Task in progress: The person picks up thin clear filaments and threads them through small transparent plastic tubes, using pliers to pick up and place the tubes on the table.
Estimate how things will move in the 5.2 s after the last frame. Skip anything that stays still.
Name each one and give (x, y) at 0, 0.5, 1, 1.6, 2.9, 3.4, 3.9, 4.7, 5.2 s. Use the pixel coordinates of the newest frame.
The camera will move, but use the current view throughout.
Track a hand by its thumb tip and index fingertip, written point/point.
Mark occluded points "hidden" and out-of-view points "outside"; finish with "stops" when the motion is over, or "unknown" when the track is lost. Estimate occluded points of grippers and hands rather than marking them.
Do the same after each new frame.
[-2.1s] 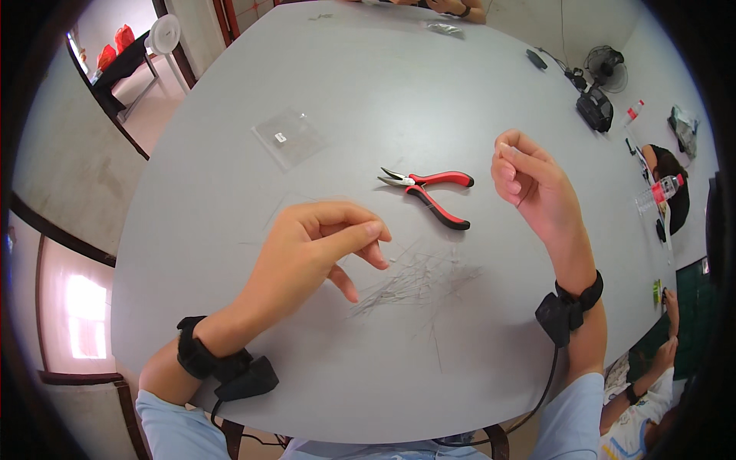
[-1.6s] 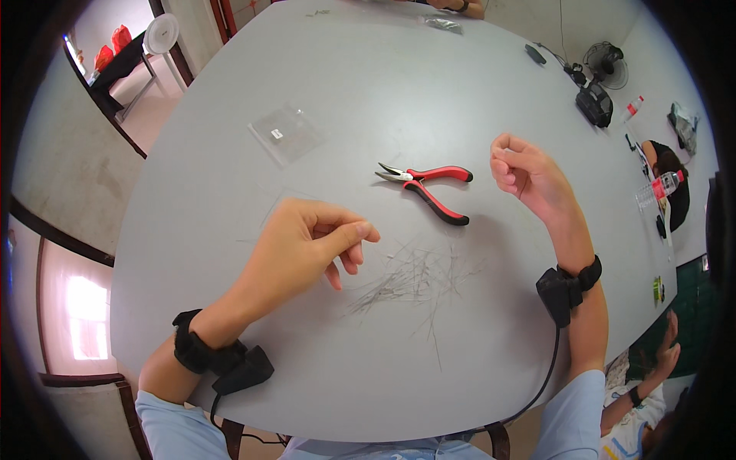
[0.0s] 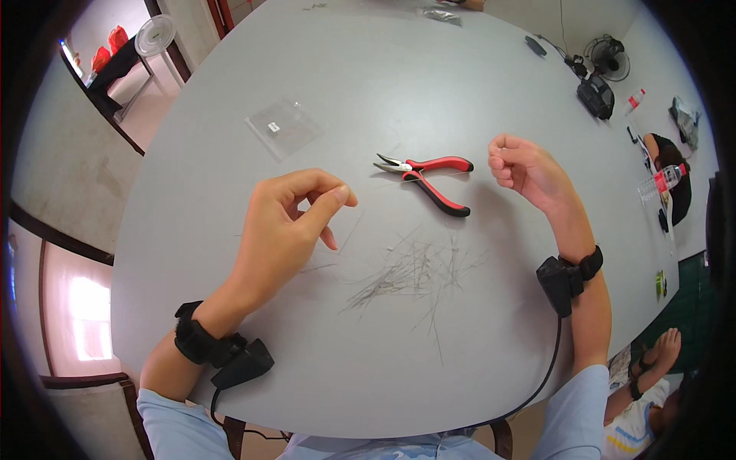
thin clear filament: (353, 228) (356, 227) (408, 244) (417, 254) (422, 261) stops
small transparent plastic tube: hidden hidden hidden (397, 286) (418, 263) (417, 258) (418, 261) (414, 262) (413, 255)
left hand: (343, 193)/(347, 208) (354, 198)/(358, 212) (382, 248)/(390, 249) (380, 288)/(392, 281) (403, 259)/(409, 257) (402, 254)/(409, 255) (403, 253)/(410, 258) (396, 269)/(400, 259) (396, 259)/(402, 254)
right hand: (498, 151)/(501, 154) (500, 153)/(497, 158) (419, 253)/(420, 245) (439, 253)/(433, 257) (435, 259)/(438, 268) (438, 263)/(440, 273) (437, 265)/(441, 273) (441, 261)/(435, 264) (440, 268)/(435, 270)

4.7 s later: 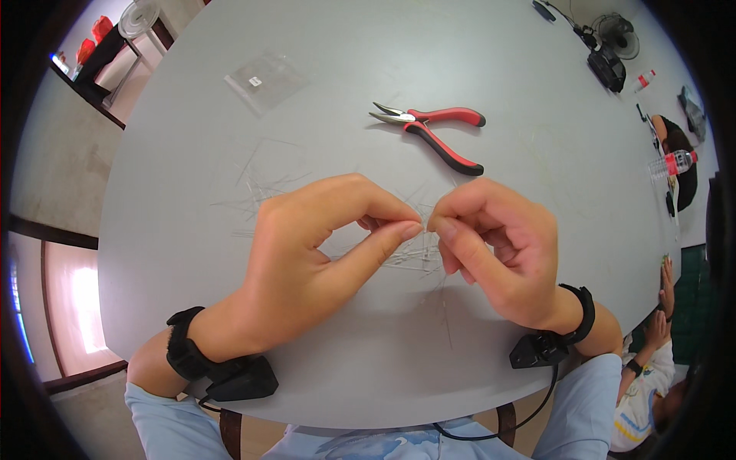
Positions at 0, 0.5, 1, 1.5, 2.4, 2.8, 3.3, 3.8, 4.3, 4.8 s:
right hand: (453, 226)/(446, 230) (452, 234)/(446, 237) (447, 235)/(443, 236) (451, 234)/(441, 233) (455, 234)/(442, 228) (461, 240)/(443, 226) (461, 242)/(446, 229) (455, 241)/(447, 230) stops

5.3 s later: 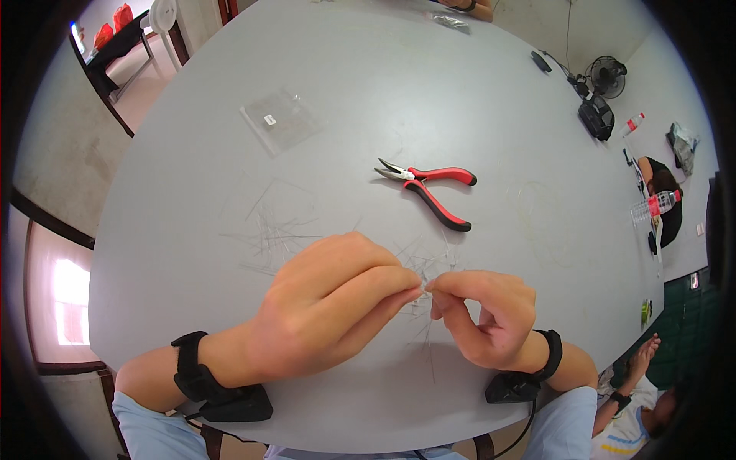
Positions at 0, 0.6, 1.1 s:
right hand: (440, 292)/(435, 286) (436, 293)/(431, 288) (431, 294)/(420, 297)

